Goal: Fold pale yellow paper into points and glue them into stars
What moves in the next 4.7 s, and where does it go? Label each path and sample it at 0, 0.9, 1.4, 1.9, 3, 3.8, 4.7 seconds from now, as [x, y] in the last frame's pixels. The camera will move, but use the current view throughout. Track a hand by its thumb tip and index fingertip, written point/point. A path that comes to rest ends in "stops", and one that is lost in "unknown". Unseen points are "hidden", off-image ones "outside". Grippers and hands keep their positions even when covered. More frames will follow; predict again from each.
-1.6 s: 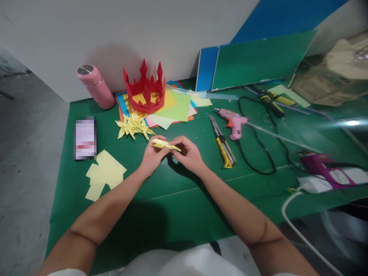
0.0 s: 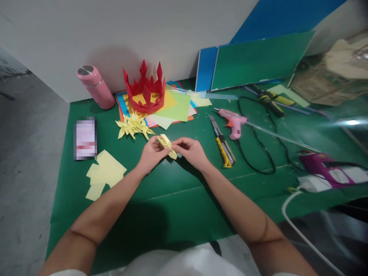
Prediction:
left hand: [173, 149]/[164, 140] [173, 147]/[161, 140] [171, 145]/[157, 139] [169, 145]/[155, 140] [175, 148]/[165, 142] stops
right hand: [171, 147]/[172, 146] [169, 148]/[171, 147] [170, 147]/[172, 149] [168, 150]/[173, 154] [173, 145]/[177, 144] [172, 145]/[173, 147] [173, 144]/[174, 144]

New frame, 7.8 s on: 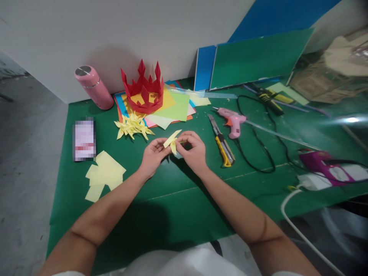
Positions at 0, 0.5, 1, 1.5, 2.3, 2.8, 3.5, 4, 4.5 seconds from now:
folded pale yellow paper star: [172, 141] [172, 142] [171, 144] [168, 145] [172, 143] [171, 145] stops
left hand: [173, 147]/[167, 142] [173, 148]/[167, 142] [173, 149]/[167, 144] [170, 148]/[165, 143] [168, 145]/[167, 141] [171, 147]/[169, 144] [166, 147]/[167, 149] [170, 154]/[169, 145] [167, 152]/[167, 147]

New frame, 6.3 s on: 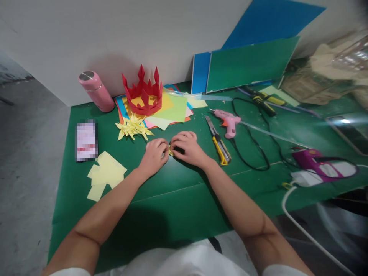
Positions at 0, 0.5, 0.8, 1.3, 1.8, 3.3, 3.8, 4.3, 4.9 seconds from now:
folded pale yellow paper star: [170, 151] [167, 149] [169, 146] [168, 145] [165, 142] [160, 140] [161, 139] [166, 143] [167, 145]
pink hot glue gun: [228, 121] [228, 121] [228, 121] [228, 119] [236, 108] [207, 123] [215, 120] [198, 138] [195, 141]
yellow and black utility knife: [218, 143] [218, 143] [218, 143] [218, 143] [218, 143] [197, 128] [200, 127] [203, 119] [203, 119]
left hand: [167, 151]/[168, 152] [170, 152]/[169, 149] [168, 150]/[169, 144] [169, 149]/[166, 142] [166, 145]/[162, 138] [162, 143]/[157, 136] [163, 144]/[159, 136] [167, 147]/[165, 137] [167, 149]/[166, 138]
right hand: [172, 150]/[172, 150] [172, 147]/[171, 148] [189, 131]/[187, 130] [226, 129]/[229, 135] [235, 119]/[237, 120] [204, 132]/[209, 136] [203, 130]/[203, 131] [193, 145]/[199, 151] [195, 147]/[198, 151]

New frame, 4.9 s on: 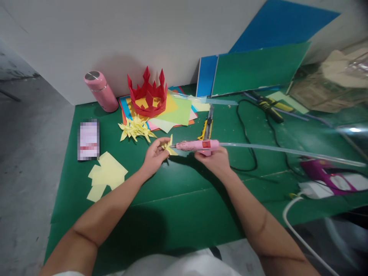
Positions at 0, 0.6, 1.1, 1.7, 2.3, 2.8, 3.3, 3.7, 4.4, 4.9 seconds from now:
pink hot glue gun: [199, 146] [200, 144] [203, 143] [202, 142] [211, 129] [205, 131] [212, 123] [217, 116] [202, 130] [204, 133]
yellow and black utility knife: [208, 126] [208, 126] [208, 126] [208, 126] [208, 126] [208, 126] [203, 122] [200, 119] [200, 116] [200, 116]
right hand: [198, 152]/[201, 155] [200, 152]/[201, 154] [201, 150]/[207, 157] [194, 148]/[204, 140] [212, 135]/[220, 146] [207, 136]/[206, 142] unknown

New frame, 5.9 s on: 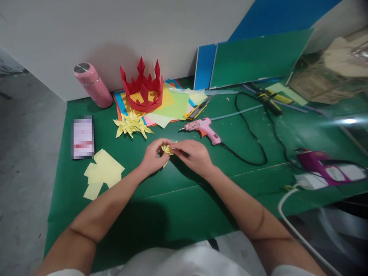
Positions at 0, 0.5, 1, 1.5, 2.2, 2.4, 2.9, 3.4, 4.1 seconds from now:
left hand: [168, 155]/[172, 146] [167, 154]/[171, 146] [167, 155]/[172, 148] [167, 156]/[172, 149] [176, 154]/[175, 141] [175, 153]/[174, 142] [171, 152]/[172, 149] [173, 151]/[169, 148] [175, 152]/[172, 148]

